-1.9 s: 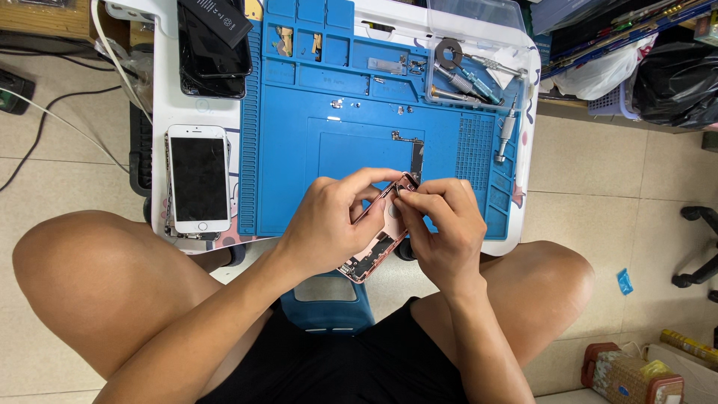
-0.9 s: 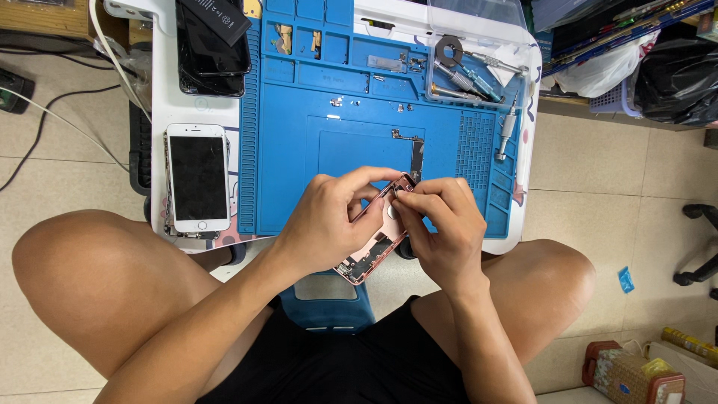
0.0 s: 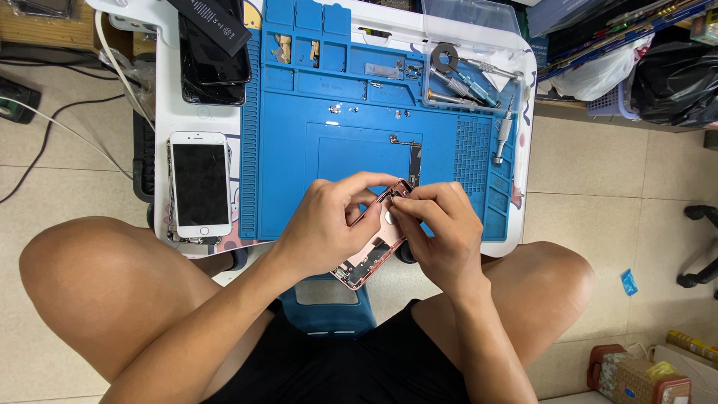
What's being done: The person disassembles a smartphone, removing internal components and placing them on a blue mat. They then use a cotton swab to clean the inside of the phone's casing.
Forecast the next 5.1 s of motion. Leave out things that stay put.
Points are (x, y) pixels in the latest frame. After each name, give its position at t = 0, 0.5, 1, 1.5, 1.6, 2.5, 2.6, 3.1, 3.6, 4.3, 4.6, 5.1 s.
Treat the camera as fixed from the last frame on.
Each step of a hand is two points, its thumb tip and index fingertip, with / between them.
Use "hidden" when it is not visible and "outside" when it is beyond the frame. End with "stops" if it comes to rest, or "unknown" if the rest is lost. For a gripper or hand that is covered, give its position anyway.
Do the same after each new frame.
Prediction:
rose gold phone casing: (375, 236) (373, 236) (373, 237) (372, 237) (372, 237) (370, 239) (370, 239) (371, 239) (370, 239) (380, 220) (384, 216) (382, 201)
metal tweezers: hidden hidden hidden hidden hidden hidden hidden hidden hidden (438, 200) (454, 213) (483, 206)
left hand: (373, 210)/(396, 184) (375, 210)/(397, 184) (374, 211)/(397, 185) (373, 211)/(397, 186) (374, 211)/(398, 186) (372, 212)/(397, 185) (373, 211)/(397, 186) (373, 211)/(397, 185) (371, 211)/(396, 186) (368, 196)/(388, 169) (368, 193)/(383, 166) (362, 184)/(370, 151)
right hand: (395, 201)/(393, 204) (395, 202)/(392, 204) (394, 203)/(392, 205) (393, 204)/(391, 206) (394, 205)/(391, 206) (393, 204)/(390, 206) (393, 204)/(390, 206) (396, 203)/(392, 206) (395, 203)/(392, 206) (451, 196)/(446, 176) (438, 198)/(443, 195) (476, 187)/(490, 181)

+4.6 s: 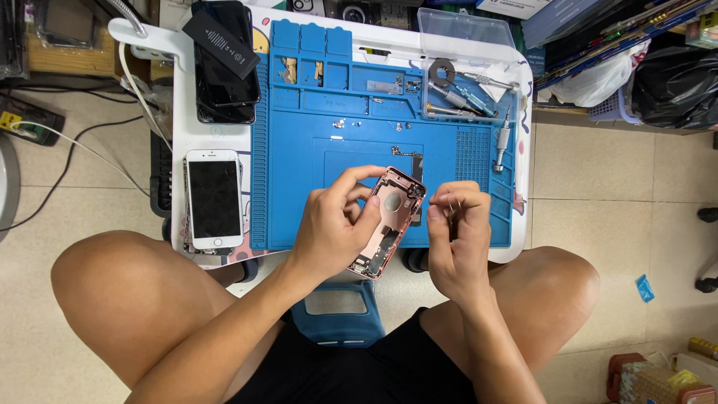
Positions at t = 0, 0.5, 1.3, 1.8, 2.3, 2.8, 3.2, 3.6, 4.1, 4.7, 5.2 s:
rose gold phone casing: (386, 223) (385, 210) (389, 203) (397, 209) (397, 213) (397, 216) stops
metal tweezers: (453, 219) (481, 212) (422, 198) (409, 203) (407, 205) (406, 208) stops
left hand: (370, 202)/(384, 176) (364, 193)/(372, 163) (371, 195)/(371, 161) (382, 203)/(376, 166) (383, 207)/(379, 170) stops
right hand: (437, 205)/(442, 202) (473, 194)/(486, 188) (418, 197)/(422, 192) (408, 204)/(408, 194) (403, 205)/(403, 196) (403, 207)/(402, 198) stops

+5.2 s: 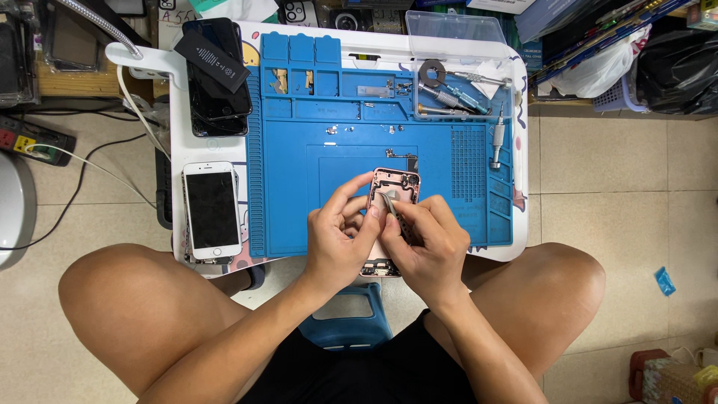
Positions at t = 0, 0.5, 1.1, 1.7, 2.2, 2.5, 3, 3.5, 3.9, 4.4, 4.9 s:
rose gold phone casing: (388, 222) (388, 221) (389, 221) (389, 220) (388, 223) (388, 229) stops
metal tweezers: (394, 212) (395, 211) (397, 212) (398, 211) (419, 215) (444, 221) (410, 220) stops
left hand: (373, 210)/(374, 175) (372, 209)/(374, 173) (372, 210)/(374, 173) (373, 209)/(375, 172) (373, 211)/(376, 175) (376, 214)/(386, 178) (373, 219)/(387, 184) stops
right hand: (392, 213)/(392, 207) (394, 213)/(395, 208) (395, 215)/(396, 209) (397, 214)/(396, 208) (412, 211)/(415, 206) (426, 210)/(420, 209) (409, 219)/(405, 212) (408, 218)/(405, 210) stops

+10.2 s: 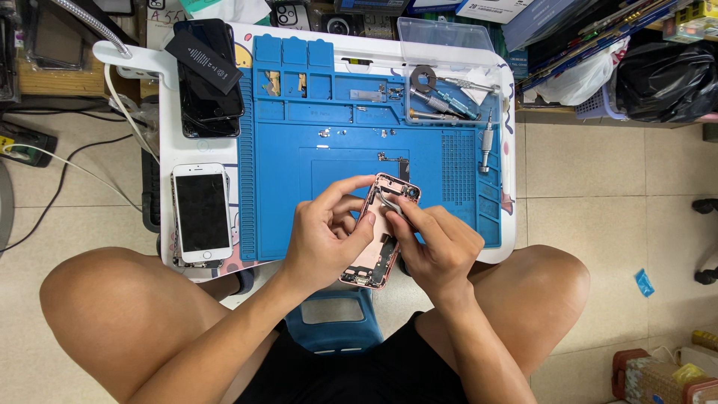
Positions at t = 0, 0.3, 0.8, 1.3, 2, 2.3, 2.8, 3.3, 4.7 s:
rose gold phone casing: (379, 231) (378, 230) (376, 228) (365, 258) (361, 261) (361, 261) (359, 261) (357, 261) (354, 265)
metal tweezers: (395, 209) (394, 207) (392, 208) (426, 220) (405, 222) (404, 222) (402, 225) stops
left hand: (369, 219)/(375, 180) (368, 219)/(373, 179) (369, 219)/(370, 177) (374, 242)/(391, 206) (371, 249)/(391, 210) (371, 251)/(391, 209) (365, 248)/(389, 212) (363, 249)/(387, 214) (362, 255)/(385, 217)
right hand: (391, 209)/(395, 199) (396, 209)/(396, 202) (394, 211)/(396, 202) (425, 221)/(421, 212) (409, 219)/(404, 213) (408, 219)/(404, 216) (408, 219)/(404, 219) (405, 217)/(403, 221) (401, 220)/(399, 221)

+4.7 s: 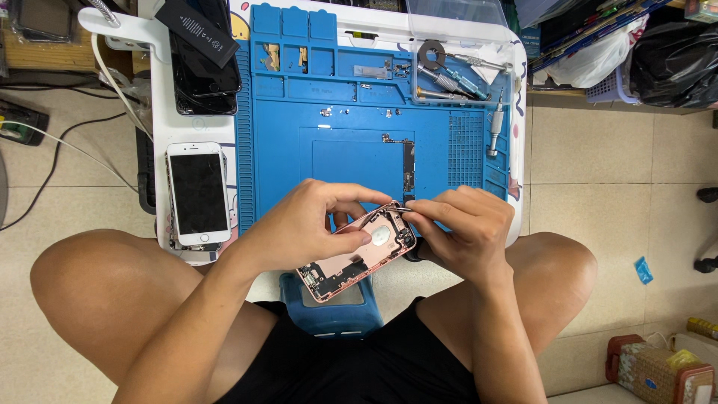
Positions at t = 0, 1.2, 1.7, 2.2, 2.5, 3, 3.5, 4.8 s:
rose gold phone casing: (358, 251) (356, 250) (356, 250) (356, 247) (357, 246) (357, 246) (359, 245) (390, 211)
metal tweezers: (405, 210) (408, 211) (408, 213) (412, 212) (415, 212) (416, 210) (416, 205) (415, 193)
left hand: (366, 241)/(391, 203) (364, 239)/(390, 199) (366, 238)/(390, 198) (367, 231)/(391, 194) (367, 227)/(390, 191) (369, 225)/(388, 192) (368, 222)/(375, 207) (383, 205)/(388, 172)
right hand: (408, 205)/(405, 206) (411, 206)/(409, 207) (414, 209)/(411, 208) (417, 209)/(415, 207) (418, 210)/(415, 208) (420, 208)/(419, 206) (420, 203)/(420, 204) (412, 193)/(423, 190)

